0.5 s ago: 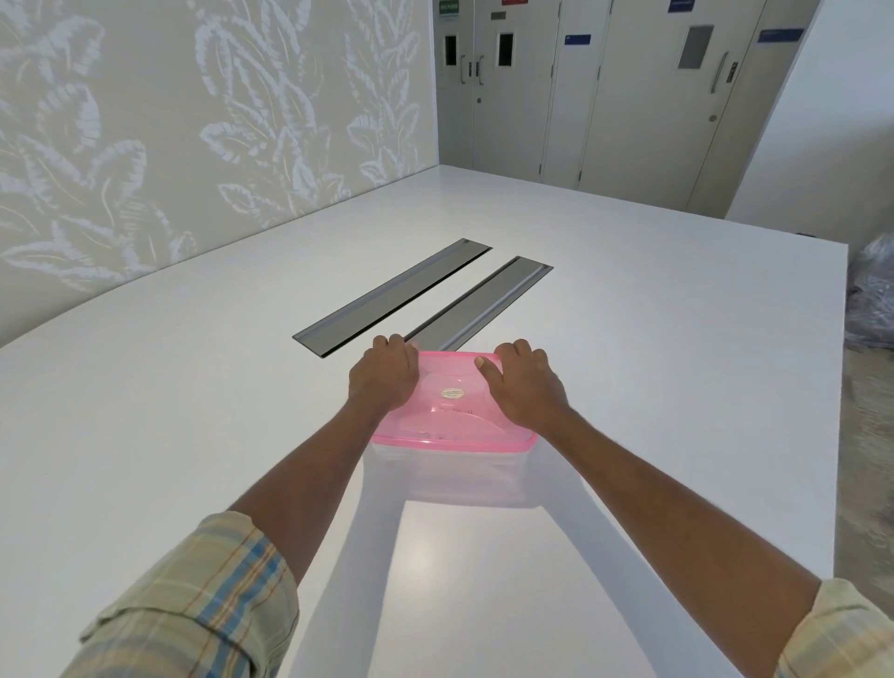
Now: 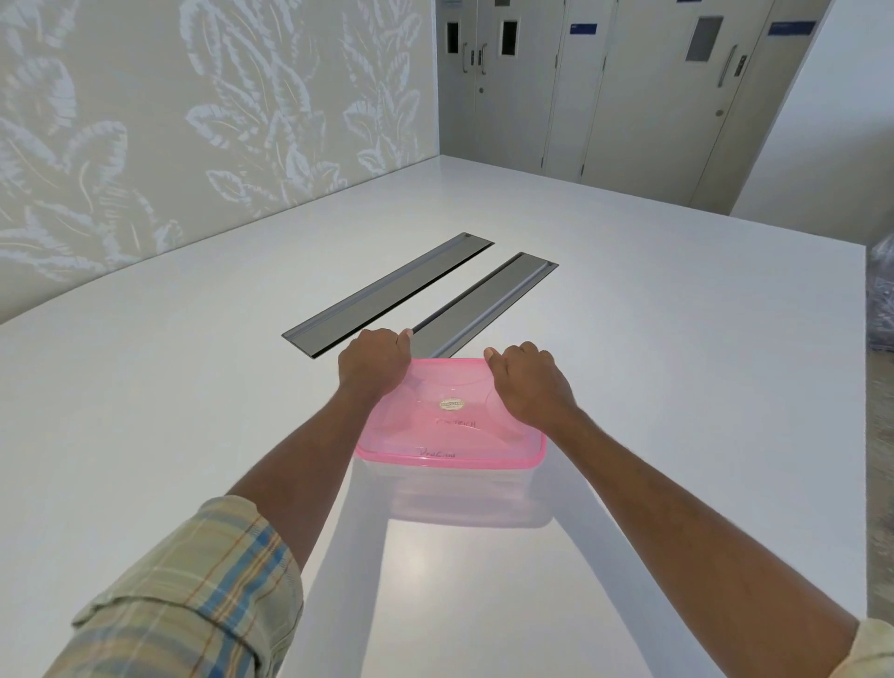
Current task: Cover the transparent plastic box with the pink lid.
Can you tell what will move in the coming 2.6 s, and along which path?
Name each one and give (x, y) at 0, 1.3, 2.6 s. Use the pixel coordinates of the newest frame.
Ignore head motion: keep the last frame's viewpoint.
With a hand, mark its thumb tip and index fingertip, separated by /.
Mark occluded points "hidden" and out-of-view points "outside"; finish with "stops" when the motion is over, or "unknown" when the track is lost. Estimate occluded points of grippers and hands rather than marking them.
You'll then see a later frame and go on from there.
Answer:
left hand: (403, 331)/(388, 359) (389, 342)/(382, 362) (414, 385)/(396, 357)
right hand: (496, 349)/(510, 373) (502, 343)/(514, 366) (450, 400)/(488, 370)

